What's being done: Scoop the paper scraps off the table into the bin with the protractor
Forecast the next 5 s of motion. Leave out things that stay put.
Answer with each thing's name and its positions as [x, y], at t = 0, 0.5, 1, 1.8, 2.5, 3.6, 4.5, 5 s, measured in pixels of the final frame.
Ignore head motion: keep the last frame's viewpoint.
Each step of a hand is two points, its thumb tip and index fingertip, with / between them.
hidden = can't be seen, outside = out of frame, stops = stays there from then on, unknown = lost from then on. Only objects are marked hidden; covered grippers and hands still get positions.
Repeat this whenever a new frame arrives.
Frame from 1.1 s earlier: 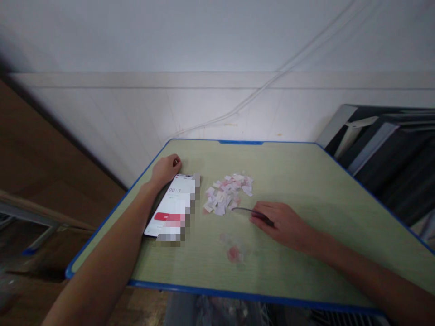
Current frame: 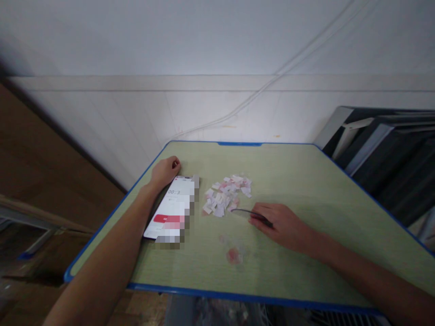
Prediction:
clear plastic protractor: [252, 215] [255, 215] [254, 215] [254, 216] [253, 216] [253, 216] [257, 206] [256, 227]
right hand: [251, 218]/[253, 224] [253, 220]/[255, 226] [253, 219]/[255, 226] [253, 219]/[255, 225] [252, 220]/[254, 226] [252, 220]/[254, 226] [254, 213]/[264, 222] [255, 231]/[263, 241]

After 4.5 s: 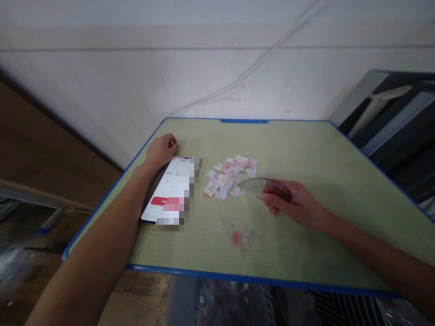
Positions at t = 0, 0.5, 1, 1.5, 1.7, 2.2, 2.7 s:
clear plastic protractor: [264, 187] [261, 209] [239, 249] [246, 227] [240, 265] [228, 276] hidden
clear wrapper scrap with a red spot: [237, 237] [237, 237] [231, 265] hidden hidden hidden hidden
right hand: [260, 196]/[270, 205] [260, 213]/[268, 223] [238, 256]/[248, 261] [247, 237]/[256, 244] [245, 271]/[258, 275] [231, 285]/[241, 279] [227, 275]/[237, 264]

